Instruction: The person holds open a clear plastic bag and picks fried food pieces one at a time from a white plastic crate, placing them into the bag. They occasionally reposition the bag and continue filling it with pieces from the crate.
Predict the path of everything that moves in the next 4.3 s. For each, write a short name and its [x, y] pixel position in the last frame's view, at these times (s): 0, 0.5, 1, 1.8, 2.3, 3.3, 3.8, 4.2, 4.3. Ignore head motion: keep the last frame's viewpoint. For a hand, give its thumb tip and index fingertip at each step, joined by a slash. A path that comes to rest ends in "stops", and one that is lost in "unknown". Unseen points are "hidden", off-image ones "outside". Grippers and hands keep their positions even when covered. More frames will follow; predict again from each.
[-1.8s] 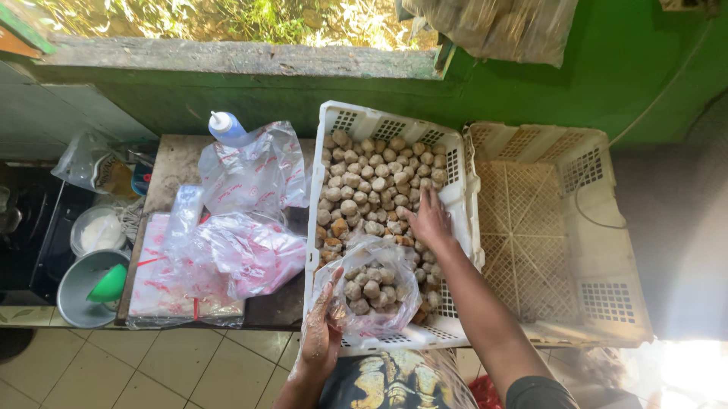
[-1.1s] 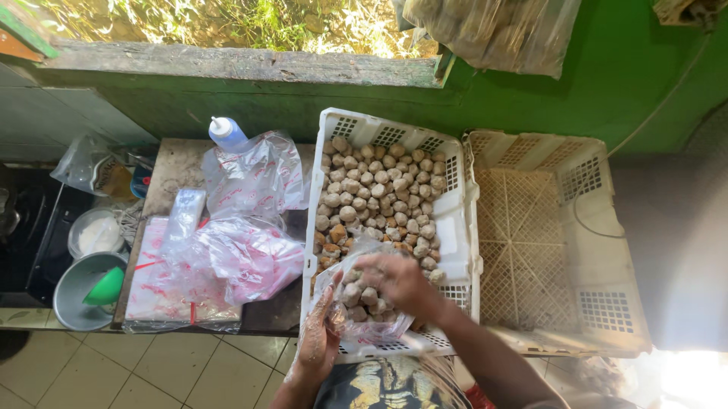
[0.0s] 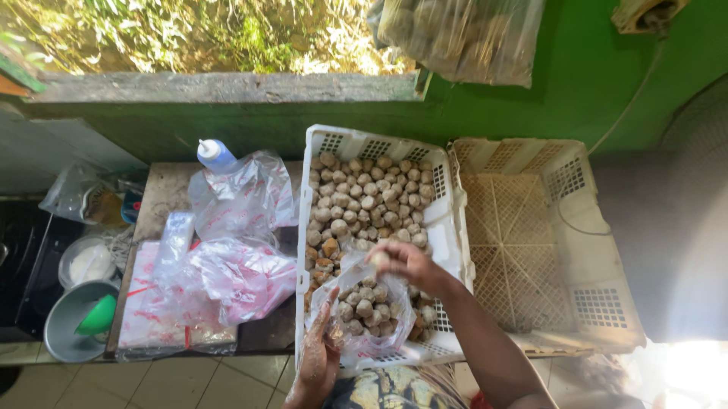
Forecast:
round fried food ball: hidden hidden hidden hidden hidden hidden hidden [416, 224] [393, 263]
right hand: [374, 270]/[366, 260] [369, 231]/[379, 204] [370, 241]/[374, 225] [373, 248]/[369, 266] [387, 216]/[402, 188] [356, 267]/[350, 266] [399, 223]/[398, 203] [406, 223]/[407, 215] [388, 258]/[381, 256]

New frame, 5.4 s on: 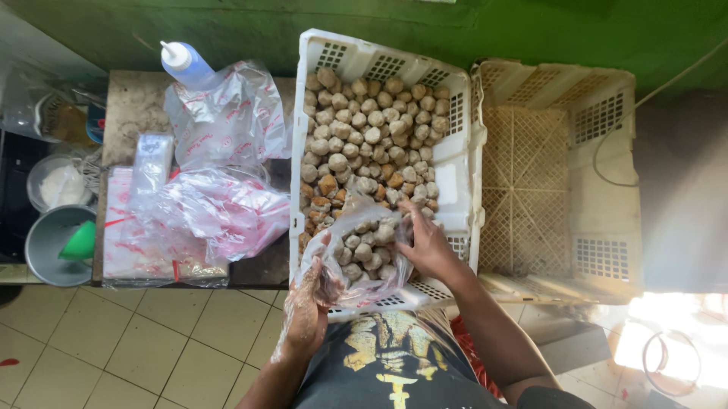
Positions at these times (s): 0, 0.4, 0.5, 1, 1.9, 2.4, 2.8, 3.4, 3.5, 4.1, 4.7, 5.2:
clear plastic bag of fried balls: [364, 252] [387, 263] [383, 269] [381, 254] [381, 251] [381, 251] [378, 257] [381, 255] [379, 262] [379, 252] stops
round fried food ball: hidden hidden hidden hidden hidden hidden hidden [411, 143] [385, 229] hidden hidden hidden
left hand: [314, 259]/[327, 236] [311, 246]/[333, 232] [311, 248]/[333, 238] [328, 245]/[341, 226] [331, 256]/[341, 232] [333, 255]/[341, 231] [326, 259]/[337, 235] [325, 263]/[335, 240] [328, 261]/[335, 236] [326, 262]/[337, 240] [330, 259]/[342, 237] [322, 260]/[333, 237]
right hand: [391, 240]/[399, 212] [469, 256]/[463, 256] [465, 278]/[462, 274] [397, 175]/[402, 152] [392, 143]/[397, 133] [390, 142]/[391, 137] [379, 192]/[374, 187] [388, 150]/[386, 149] [373, 237]/[364, 238] [362, 158]/[371, 126] [380, 185]/[379, 178] [402, 147]/[411, 120]

